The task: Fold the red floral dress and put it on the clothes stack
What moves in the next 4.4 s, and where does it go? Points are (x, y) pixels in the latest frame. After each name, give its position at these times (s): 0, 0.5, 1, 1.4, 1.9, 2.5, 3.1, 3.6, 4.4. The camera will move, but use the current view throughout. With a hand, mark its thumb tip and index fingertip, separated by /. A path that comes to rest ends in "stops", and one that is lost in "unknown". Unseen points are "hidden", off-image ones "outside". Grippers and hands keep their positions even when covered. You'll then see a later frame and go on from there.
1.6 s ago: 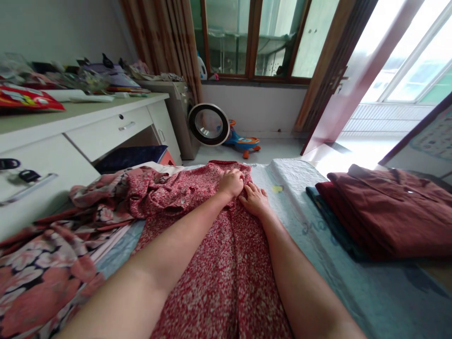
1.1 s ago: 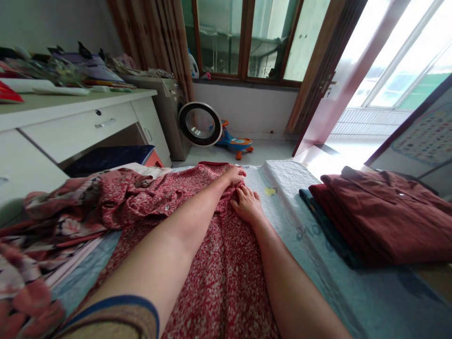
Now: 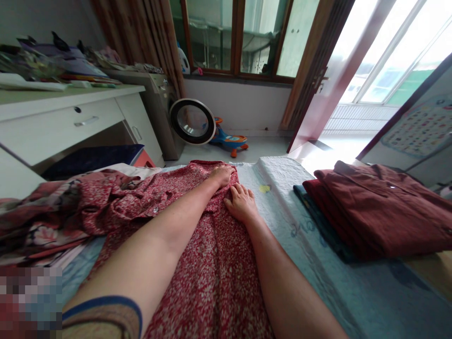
red floral dress: (206, 234) (207, 234) (207, 234) (208, 233) (207, 234) (198, 240) (188, 251) (186, 257) (183, 265)
left hand: (231, 175)/(235, 173) (232, 172)/(234, 168) (235, 174)/(236, 166) (229, 174)/(233, 161) (233, 178)/(234, 178) (210, 179)/(213, 174) (162, 221)/(156, 197) (152, 211)/(151, 211) (110, 199)/(106, 197)
right hand: (225, 198)/(228, 189) (225, 198)/(228, 189) (225, 198)/(228, 188) (225, 199)/(228, 189) (225, 198)/(228, 190) (225, 197)/(229, 188) (228, 196)/(231, 189) (231, 194)/(225, 193) (237, 195)/(232, 191)

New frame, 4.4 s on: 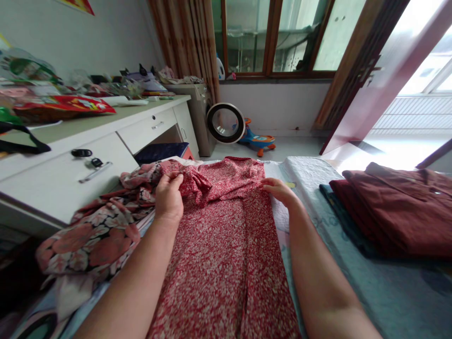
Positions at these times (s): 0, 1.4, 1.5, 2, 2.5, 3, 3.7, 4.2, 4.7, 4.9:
red floral dress: (220, 230) (212, 244) (212, 245) (211, 253) (199, 255) (192, 266) (193, 261) (196, 264) stops
left hand: (183, 176)/(179, 175) (145, 200)/(148, 193) (144, 199)/(146, 193) (163, 222)/(165, 218) (235, 302)/(242, 307) outside (241, 330)/(248, 333) outside/(262, 333) outside (238, 297)/(242, 296)
right hand: (263, 187)/(259, 184) (260, 190)/(256, 187) (260, 190)/(256, 187) (261, 197)/(256, 196) (250, 222)/(252, 222) (265, 267)/(270, 246) (269, 294)/(265, 274) (277, 308)/(279, 281) (289, 318)/(283, 297) (295, 301)/(290, 285)

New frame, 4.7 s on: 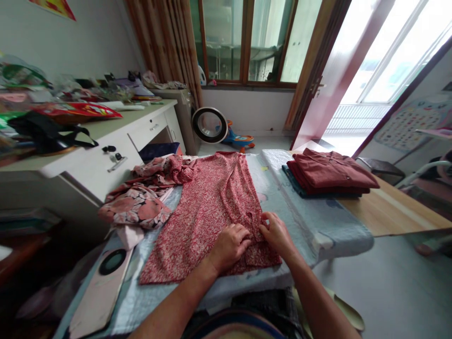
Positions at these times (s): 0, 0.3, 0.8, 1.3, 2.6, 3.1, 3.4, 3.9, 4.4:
red floral dress: (210, 210) (209, 210) (219, 210) (219, 202) (219, 200) (219, 203) (219, 204) (218, 206) (219, 210)
left hand: (250, 241)/(250, 240) (236, 217)/(238, 218) (221, 184)/(224, 182) (221, 181)/(222, 182) (220, 181)/(222, 178) (218, 181)/(221, 177) (217, 181)/(221, 181) (224, 181)/(222, 182) (225, 180)/(225, 180)
right hand: (262, 224)/(260, 217) (265, 218)/(263, 213) (254, 181)/(252, 180) unknown

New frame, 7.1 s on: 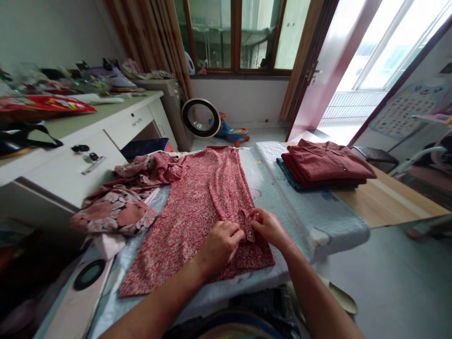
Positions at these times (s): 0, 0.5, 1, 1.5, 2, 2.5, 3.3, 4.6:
red floral dress: (203, 212) (203, 213) (210, 214) (215, 203) (219, 200) (218, 199) (210, 196) (209, 196)
left hand: (239, 243)/(244, 239) (241, 251)/(242, 240) (228, 194)/(229, 188) (223, 173)/(226, 173) (225, 175)/(226, 172) stops
right hand: (254, 223)/(250, 217) (252, 215)/(248, 217) (243, 187)/(239, 190) (235, 170)/(230, 171) (239, 169)/(237, 171) (234, 171)/(233, 167) (234, 157)/(232, 153) (229, 161)/(228, 156)

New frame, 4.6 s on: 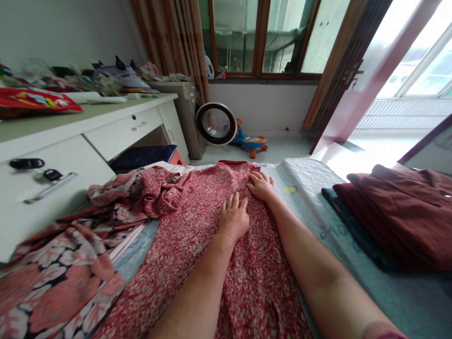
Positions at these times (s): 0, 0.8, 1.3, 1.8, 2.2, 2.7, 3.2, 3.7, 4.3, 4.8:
red floral dress: (215, 238) (216, 239) (215, 239) (215, 239) (215, 239) (214, 239) (214, 239) (215, 240) (217, 245) (222, 255)
right hand: (248, 184)/(247, 175) (249, 185)/(249, 175) (256, 180)/(253, 175) (255, 182)/(249, 176) (254, 184)/(250, 175) (251, 184)/(248, 183) (253, 181)/(251, 180) (254, 184)/(252, 183) (260, 180)/(257, 182) (253, 217)/(245, 209)

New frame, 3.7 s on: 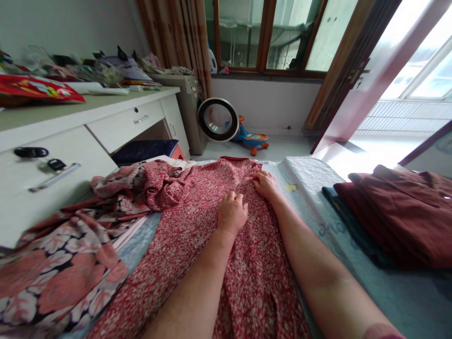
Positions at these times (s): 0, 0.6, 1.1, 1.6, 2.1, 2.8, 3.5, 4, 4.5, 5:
red floral dress: (215, 234) (217, 239) (223, 248) (224, 249) (223, 252) (216, 261) (213, 266) (208, 273) (201, 280) (201, 282)
left hand: (245, 203)/(242, 201) (244, 205)/(242, 200) (243, 202)/(242, 200) (242, 202)/(242, 200) (237, 196)/(241, 198) (240, 211)/(242, 208) (239, 251)/(236, 232) (240, 252)/(236, 234) (248, 265)/(242, 251) (244, 264)/(243, 251)
right hand: (255, 181)/(253, 180) (261, 177)/(259, 179) (254, 213)/(246, 205) (251, 212)/(246, 206) (252, 213)/(247, 205) (258, 212)/(255, 210) (267, 210)/(264, 207) (271, 208)/(268, 206) (264, 249)/(259, 238) (270, 247)/(264, 237)

